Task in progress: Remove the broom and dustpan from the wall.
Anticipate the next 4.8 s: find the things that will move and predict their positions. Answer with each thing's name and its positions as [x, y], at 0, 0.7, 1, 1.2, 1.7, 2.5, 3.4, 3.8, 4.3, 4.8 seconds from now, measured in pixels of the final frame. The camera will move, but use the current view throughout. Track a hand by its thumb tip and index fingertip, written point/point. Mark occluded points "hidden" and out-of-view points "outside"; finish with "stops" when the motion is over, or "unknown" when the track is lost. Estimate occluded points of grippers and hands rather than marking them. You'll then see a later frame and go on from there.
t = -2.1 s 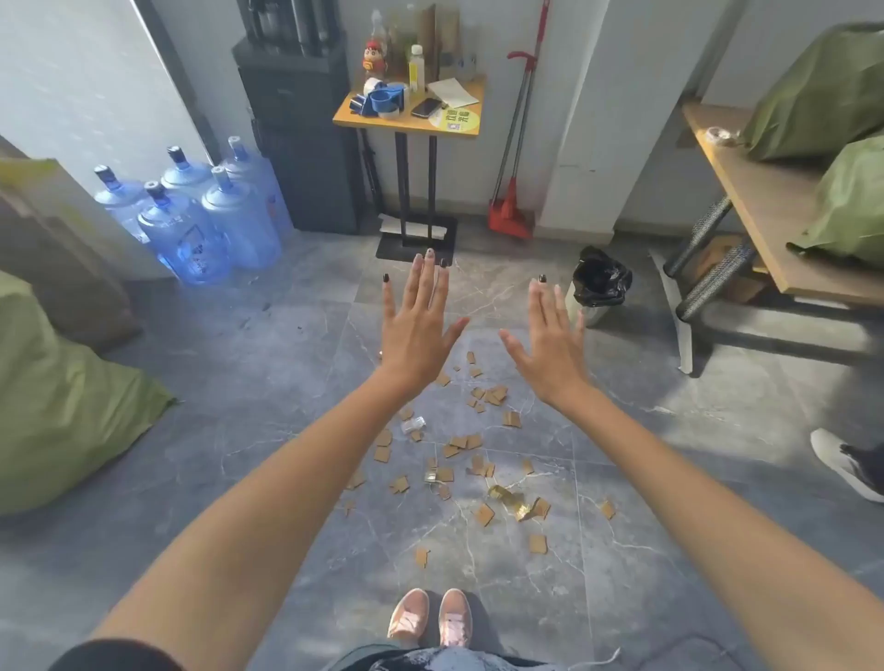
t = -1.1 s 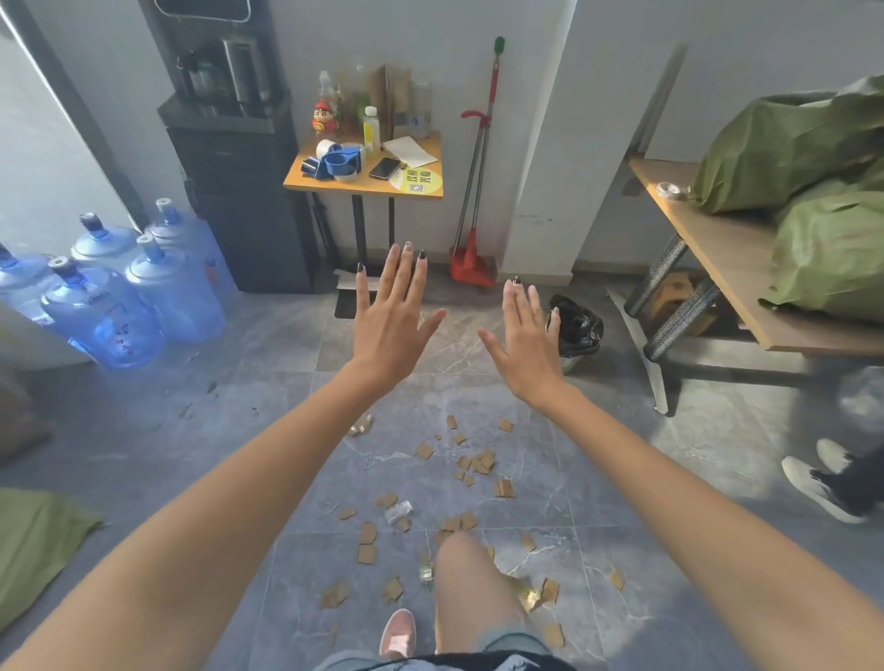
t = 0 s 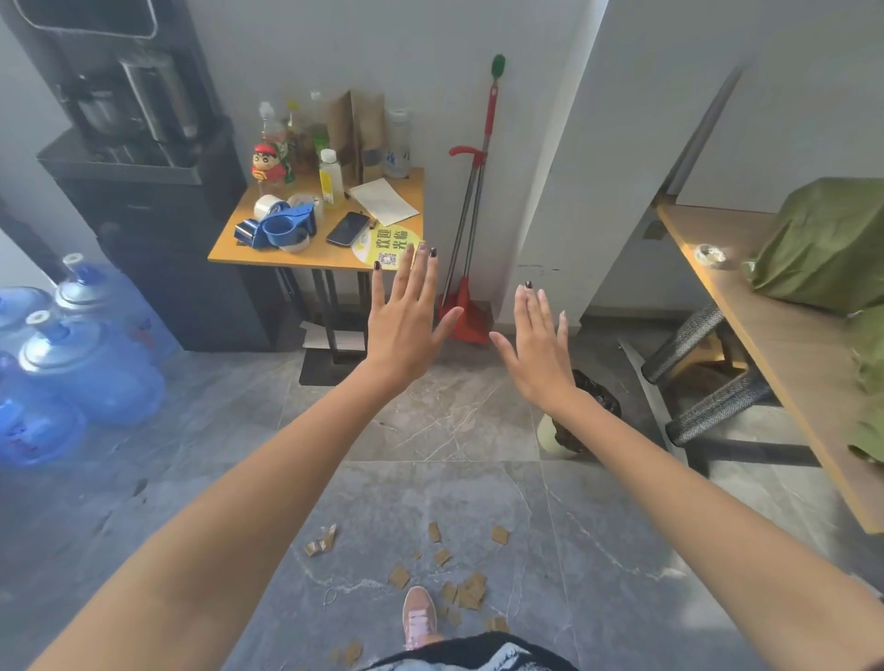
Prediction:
red long-handled dustpan: [468, 324] [468, 324] [468, 324] [468, 324] [468, 324] [468, 324] [473, 181] [476, 181] [484, 185] [473, 208]
left hand: [460, 305]/[430, 253] [470, 219]/[451, 175] [461, 184]/[451, 148] [457, 165]/[446, 130] [494, 126]/[480, 96] [496, 105]/[480, 89] [470, 151]/[471, 150] [469, 146]/[472, 146] [495, 146]/[480, 143] [485, 176]/[469, 161]
right hand: [494, 331]/[524, 288] [487, 255]/[512, 227] [481, 211]/[505, 186] [486, 181]/[509, 159] [508, 131]/[522, 114] [503, 102]/[519, 85] [485, 121]/[488, 122] [486, 115]/[489, 117] [498, 102]/[495, 100] [501, 113]/[493, 112]

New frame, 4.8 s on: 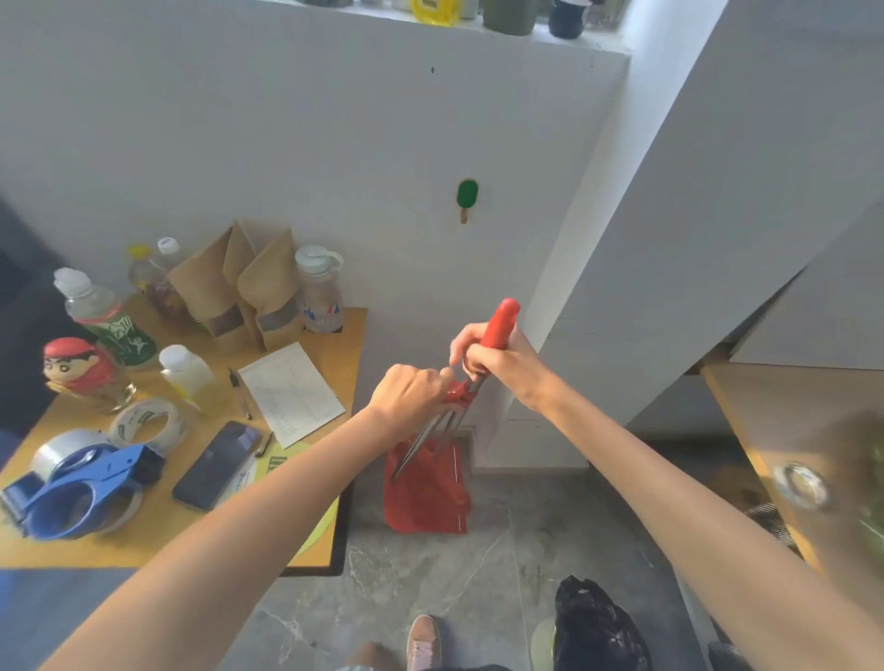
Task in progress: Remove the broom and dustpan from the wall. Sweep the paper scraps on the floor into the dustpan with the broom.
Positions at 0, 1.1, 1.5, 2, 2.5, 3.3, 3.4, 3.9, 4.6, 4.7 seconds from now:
red broom with metal handle: [459, 412] [487, 597] outside outside outside outside outside outside outside outside
red long-handled dustpan: [427, 490] outside outside outside outside outside outside outside hidden hidden
left hand: [451, 416]/[423, 392] [432, 587]/[396, 582] [426, 646]/[391, 641] outside outside outside outside outside unknown
right hand: [474, 362]/[456, 365] [513, 583]/[511, 589] outside outside outside outside outside outside unknown

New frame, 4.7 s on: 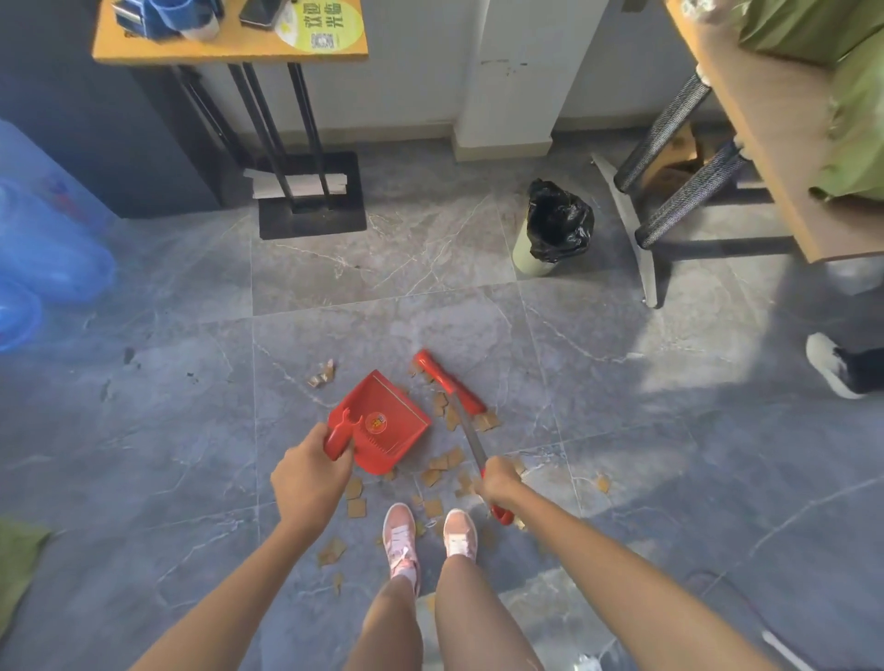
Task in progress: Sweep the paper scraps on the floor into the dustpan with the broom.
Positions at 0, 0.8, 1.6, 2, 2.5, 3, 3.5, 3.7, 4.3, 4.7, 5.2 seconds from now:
red broom with metal handle: [468, 429] [629, 461] [689, 570] [596, 579] [521, 605] [435, 506] [320, 410] [342, 422] [465, 503] [472, 457] [463, 428]
red long-handled dustpan: [378, 422] [481, 490] [543, 574] [484, 609] outside [328, 654] [314, 569] [318, 559] [345, 614] [361, 618] [382, 581]
pile of brown paper scraps: [439, 468] [439, 468] [439, 468] [468, 484] [440, 494] [433, 485] [433, 485] [433, 485] [445, 514] [451, 523] [451, 523]
left hand: [348, 439]/[332, 460] [443, 517]/[433, 541] [500, 601]/[495, 628] [445, 635]/[444, 665] outside [280, 642]/outside [282, 581]/[274, 615] [282, 580]/[274, 615] [313, 616]/[297, 663] [315, 624]/[300, 662] [346, 604]/[334, 643]
right hand: [489, 482]/[489, 490] [675, 501]/[676, 507] [698, 591]/[697, 590] [597, 610]/[608, 604] [561, 632]/[564, 637] [460, 532]/[463, 525] [375, 430]/[370, 424] [402, 440]/[396, 439] [559, 545]/[540, 549] [555, 492]/[537, 483] [512, 456]/[503, 457]

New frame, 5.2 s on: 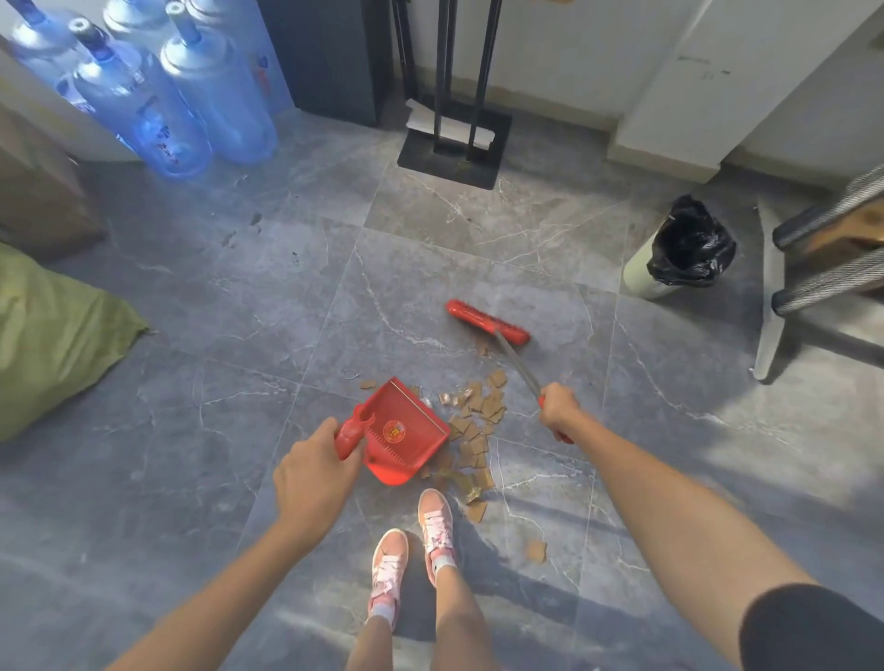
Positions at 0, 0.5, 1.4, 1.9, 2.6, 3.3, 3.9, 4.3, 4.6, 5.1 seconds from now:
red broom with metal handle: [518, 365] [496, 496] outside outside [445, 580] [258, 436] [380, 450] [429, 503] [420, 539] [282, 576]
red long-handled dustpan: [396, 432] [362, 516] [365, 594] [350, 608] [217, 578] [151, 534] [169, 517] [206, 548] [207, 604] outside
pile of brown paper scraps: [472, 440] [449, 494] [455, 616] [458, 548] [390, 478] [390, 478] [408, 457] [430, 464] stops
left hand: [359, 432]/[337, 455] [333, 507]/[309, 530] [313, 587]/[279, 617] [300, 608]/[263, 646] [168, 562]/[145, 584] [109, 544]/[78, 569] [121, 531]/[89, 559] [149, 570]/[122, 593] [140, 638]/outside outside
right hand: [555, 412]/[545, 410] [533, 601]/[524, 580] outside outside [495, 644]/[489, 647] [302, 460]/[302, 454] [435, 489]/[433, 492] [479, 547]/[482, 548] [481, 581]/[484, 579] [347, 604]/[343, 597]

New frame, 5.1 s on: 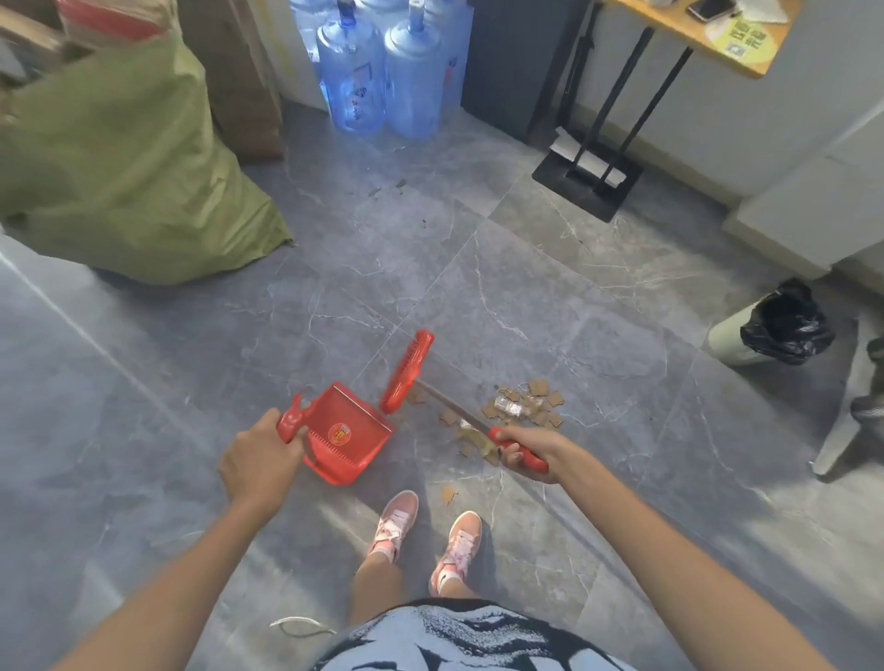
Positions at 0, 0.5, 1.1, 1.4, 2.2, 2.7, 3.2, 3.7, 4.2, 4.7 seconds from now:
red broom with metal handle: [453, 407] [424, 408] [549, 432] [539, 452] [561, 513] [608, 485] [632, 420] [672, 391] [678, 441] [648, 436]
red long-handled dustpan: [341, 434] [296, 438] [375, 435] [385, 442] [408, 458] [489, 471] [525, 420] [500, 361] [489, 350] [502, 347]
pile of brown paper scraps: [508, 415] [508, 415] [525, 428] [531, 432] [531, 432] [562, 432] [526, 425] stops
left hand: [301, 431]/[283, 443] [267, 447]/[247, 462] [319, 433]/[298, 449] [326, 434]/[312, 445] [359, 448]/[346, 462] [435, 458]/[417, 472] [481, 399]/[463, 409] [463, 325]/[450, 321] [458, 326]/[440, 317] [469, 311]/[457, 301]
right hand: [498, 442]/[495, 437] [464, 433]/[463, 430] [598, 465]/[598, 466] [625, 496]/[611, 490] [633, 561]/[618, 552] [673, 539]/[653, 528] [699, 484]/[683, 471] [711, 442]/[713, 437] [705, 487]/[701, 475] [662, 488]/[656, 485]

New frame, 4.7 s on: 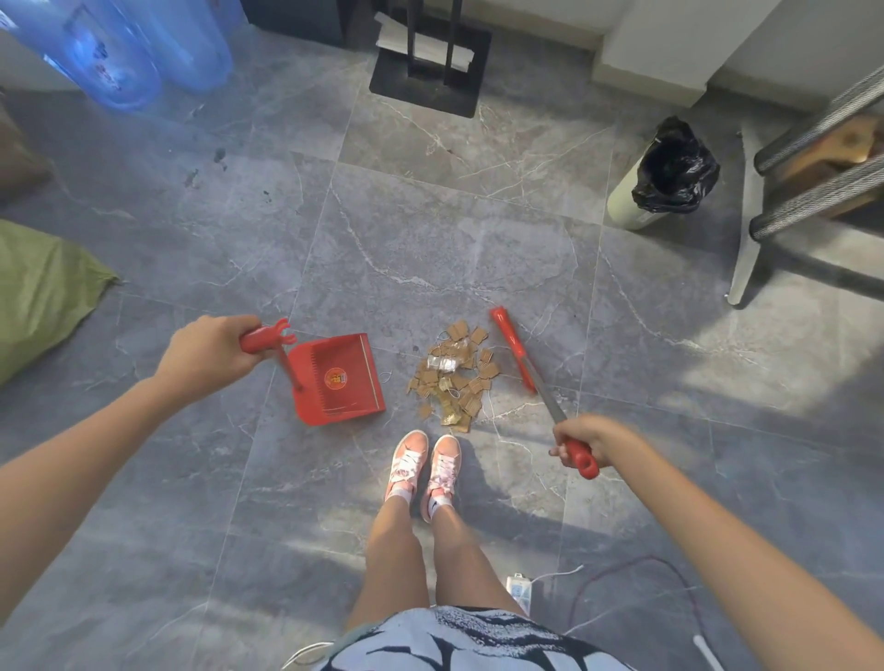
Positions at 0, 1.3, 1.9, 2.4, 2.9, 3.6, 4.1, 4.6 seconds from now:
red broom with metal handle: [543, 390] [506, 375] [422, 362] [407, 364] [477, 388] [551, 484] [519, 503] [449, 487]
red long-handled dustpan: [336, 378] [372, 331] [371, 322] [361, 328] [340, 351] [327, 433] [344, 461] [332, 450]
pile of brown paper scraps: [453, 376] [453, 376] [426, 382] [415, 390] [409, 400] [409, 400] [409, 400] [404, 409]
left hand: [274, 353]/[247, 352] [346, 313]/[319, 305] [365, 305]/[344, 299] [346, 318]/[330, 311] [272, 351]/[243, 347] [247, 416]/[210, 417] [293, 464]/[266, 473] [297, 461]/[274, 467]
right hand: [567, 445]/[564, 438] [504, 410]/[509, 414] [406, 410]/[403, 417] [429, 423]/[423, 421] [533, 446]/[528, 439] [583, 529]/[585, 531] [534, 544]/[534, 551] [439, 536]/[442, 542]

